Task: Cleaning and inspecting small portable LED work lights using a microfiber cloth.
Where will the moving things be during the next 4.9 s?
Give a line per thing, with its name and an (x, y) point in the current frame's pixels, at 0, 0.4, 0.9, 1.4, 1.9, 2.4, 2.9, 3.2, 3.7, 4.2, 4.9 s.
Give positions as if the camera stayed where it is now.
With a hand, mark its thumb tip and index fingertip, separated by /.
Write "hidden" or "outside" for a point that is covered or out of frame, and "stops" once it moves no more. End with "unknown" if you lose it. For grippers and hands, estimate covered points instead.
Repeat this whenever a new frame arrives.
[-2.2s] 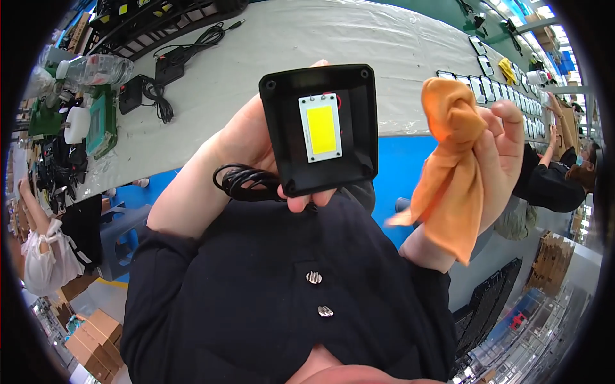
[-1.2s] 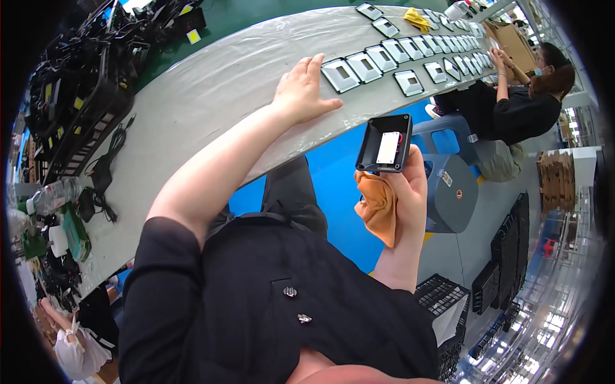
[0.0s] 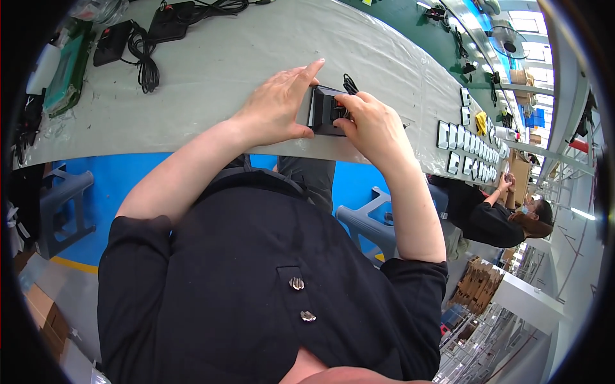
orange microfiber cloth: hidden hidden (365, 106) (393, 174) (393, 186) (431, 185) (383, 165) (417, 179) (408, 184) (428, 171) (415, 169)
black LED work light with cable: (329, 111) (322, 108) (308, 50) (274, 22) stops
black LED work light with cable: hidden hidden hidden hidden hidden (382, 116) (343, 115) (302, 94) (380, 100) (355, 101) (427, 157)
black LED work light with cable: hidden hidden hidden hidden hidden (415, 80) (379, 104) (423, 134) (392, 157) (417, 86) (417, 86)
left hand: (307, 128)/(324, 59) (309, 125)/(323, 75) (295, 65)/(301, 32) unknown
right hand: (341, 121)/(343, 104) (335, 118)/(334, 95) (355, 84)/(367, 50) (399, 154)/(407, 137) (404, 168)/(410, 153) (451, 173)/(456, 162) (389, 111)/(379, 113) (430, 130)/(415, 130) (397, 144)/(394, 145) (434, 129)/(440, 119) (409, 170)/(432, 173)

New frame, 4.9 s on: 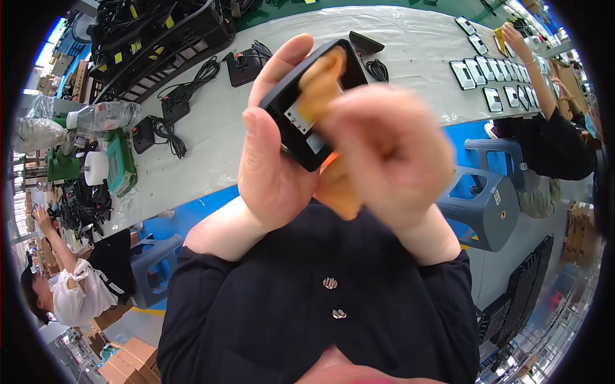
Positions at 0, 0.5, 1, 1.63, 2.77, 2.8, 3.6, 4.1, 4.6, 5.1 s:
orange microfiber cloth: (327, 120) (318, 89) (378, 166) (401, 193) (458, 231) (459, 230) (481, 209) (455, 174) (359, 91) (330, 88)
black LED work light with cable: (309, 104) (304, 101) (308, 121) (325, 132) (465, 191) (470, 193) (505, 179) (447, 114) (284, 129) (272, 132)
black LED work light with cable: (366, 43) (366, 43) (366, 43) (366, 43) (375, 44) (373, 46) (343, 8) stops
silver reflector cover: (463, 75) (463, 75) (463, 75) (463, 75) (463, 75) (463, 75) (464, 78) (334, 114) (259, 137) (251, 141)
left hand: (230, 111)/(304, 40) (244, 99)/(299, 41) (232, 66)/(318, 60) (308, 56)/(342, 84) (382, 108)/(390, 86) (377, 100)/(386, 78) (461, 92)/(453, 51) (328, 140)/(320, 86) (274, 162)/(236, 110) (275, 160)/(234, 106)
right hand: (334, 124)/(336, 113) (317, 117)/(335, 108) (405, 119)/(433, 126) (407, 158)/(441, 157) (466, 189)/(469, 178) (471, 189)/(474, 179) (504, 179)/(503, 170) (462, 121)/(454, 113) (303, 120)/(311, 117) (295, 128)/(293, 125)

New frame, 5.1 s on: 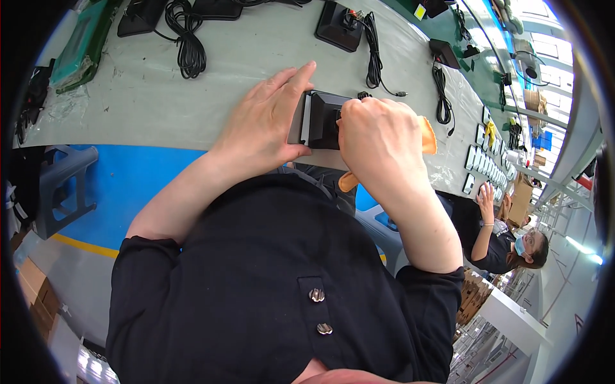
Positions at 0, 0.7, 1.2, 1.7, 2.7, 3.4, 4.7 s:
orange microfiber cloth: (425, 136) (419, 128) (350, 162) (266, 162) (395, 203) (339, 201) (424, 216)
black LED work light with cable: (327, 120) (319, 127) (329, 119) (145, 101) (115, 84) (122, 79) (110, 83)
left hand: (301, 145)/(315, 64) (304, 144)/(325, 93) (309, 139)/(319, 100) (143, 134)/(133, 84) (97, 109)/(105, 61) (117, 124)/(119, 59) (446, 73)/(437, 23)
right hand: (356, 135)/(359, 132) (343, 134)/(351, 123) (336, 145)/(344, 100) (246, 138)/(251, 77) (412, 178)/(408, 165) (319, 177)/(309, 160) (447, 211)/(448, 186)

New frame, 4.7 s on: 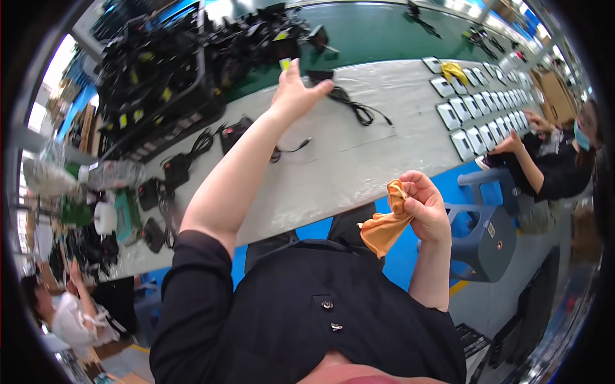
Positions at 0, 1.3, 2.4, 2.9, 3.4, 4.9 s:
orange microfiber cloth: (387, 221) (319, 247) (310, 367) (336, 363) (325, 339) (452, 266)
black LED work light with cable: (320, 79) (305, 190) (247, 330) (264, 328) (277, 303) (286, 262)
left hand: (327, 89)/(291, 64) (332, 223)/(260, 204) (246, 360)/(184, 283) (250, 370)/(251, 278) (249, 325)/(279, 252) (216, 234)/(294, 218)
right hand: (407, 200)/(400, 175) (322, 185)/(320, 188) (302, 351)/(302, 355) (278, 345)/(272, 353) (284, 311)/(283, 313) (500, 202)/(506, 168)

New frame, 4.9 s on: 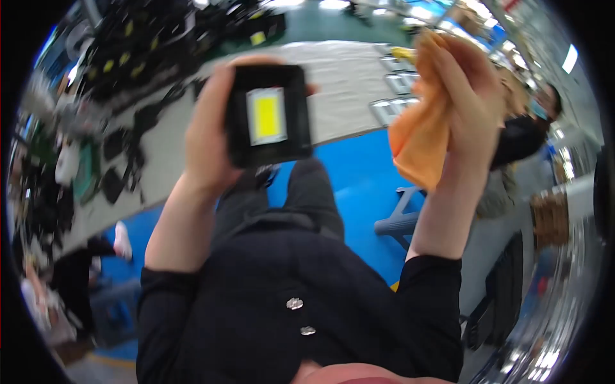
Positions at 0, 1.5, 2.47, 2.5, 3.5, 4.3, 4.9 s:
orange microfiber cloth: (421, 125) (367, 188) (369, 154) (364, 153) hidden (303, 127) (349, 141)
black LED work light with cable: (269, 115) (356, 132) (336, 113) (323, 112) (236, 142) (189, 137) (168, 140)
silver reflector cover: (385, 111) (385, 111) (266, 133) (258, 135) hidden hidden hidden
left hand: (221, 62)/(287, 60) (341, 82)/(359, 91) (263, 155)/(254, 111) (258, 158)/(247, 113) (243, 167)/(215, 117) (190, 157)/(182, 129) (139, 36)/(124, 32)
right hand: (435, 49)/(434, 35) (358, 142)/(338, 135) (353, 117)/(359, 122) (340, 117)/(347, 120) (250, 133)/(258, 127) (293, 114)/(290, 90) (359, 135)/(353, 122)

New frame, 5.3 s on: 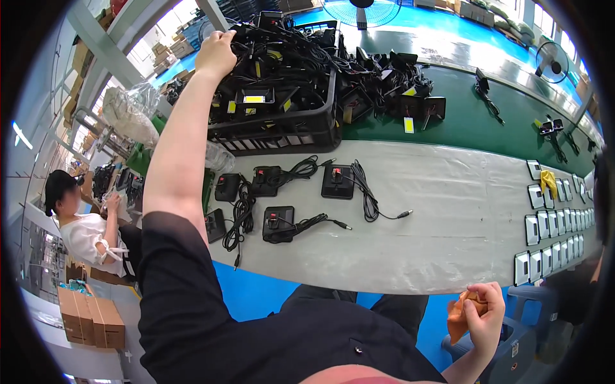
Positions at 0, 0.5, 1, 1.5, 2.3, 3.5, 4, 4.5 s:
orange microfiber cloth: (461, 316) (461, 310) (452, 345) (463, 344) (453, 318) (479, 299) (384, 342) (360, 337)
black LED work light with cable: hidden hidden (298, 143) (475, 266) (443, 288) (411, 265) (392, 311) (373, 328)
black LED work light with cable: hidden hidden hidden (480, 192) (481, 206) stops
black LED work light with cable: hidden hidden hidden (500, 238) (492, 258) (485, 244) (475, 281) (475, 281)
left hand: (229, 48)/(234, 33) (234, 38)/(224, 34) outside/(362, 0) (439, 181)/(438, 167) (430, 301)/(460, 274) (389, 216)/(437, 246) (370, 270)/(418, 288) (340, 291)/(392, 314)
right hand: (468, 305)/(471, 293) (471, 297)/(473, 286) (463, 330)/(467, 320) (471, 313)/(480, 302) (454, 293)/(459, 282) (481, 257)/(489, 221) (405, 309)/(409, 311) (369, 349)/(364, 349)

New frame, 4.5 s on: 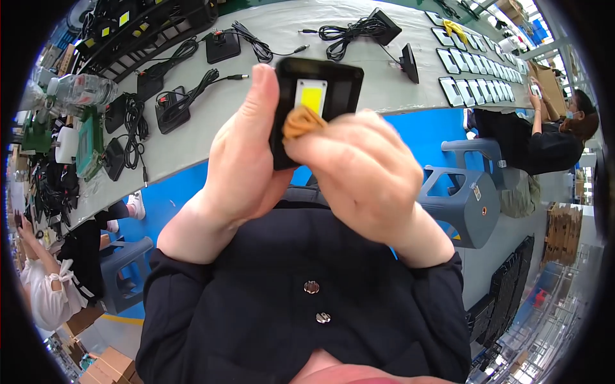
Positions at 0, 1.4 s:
orange microfiber cloth: (305, 127) (388, 171)
black LED work light with cable: (315, 108) (342, 129)
left hand: (248, 68)/(330, 78) (294, 73)/(360, 93)
right hand: (327, 148)/(320, 135) (393, 129)/(399, 120)

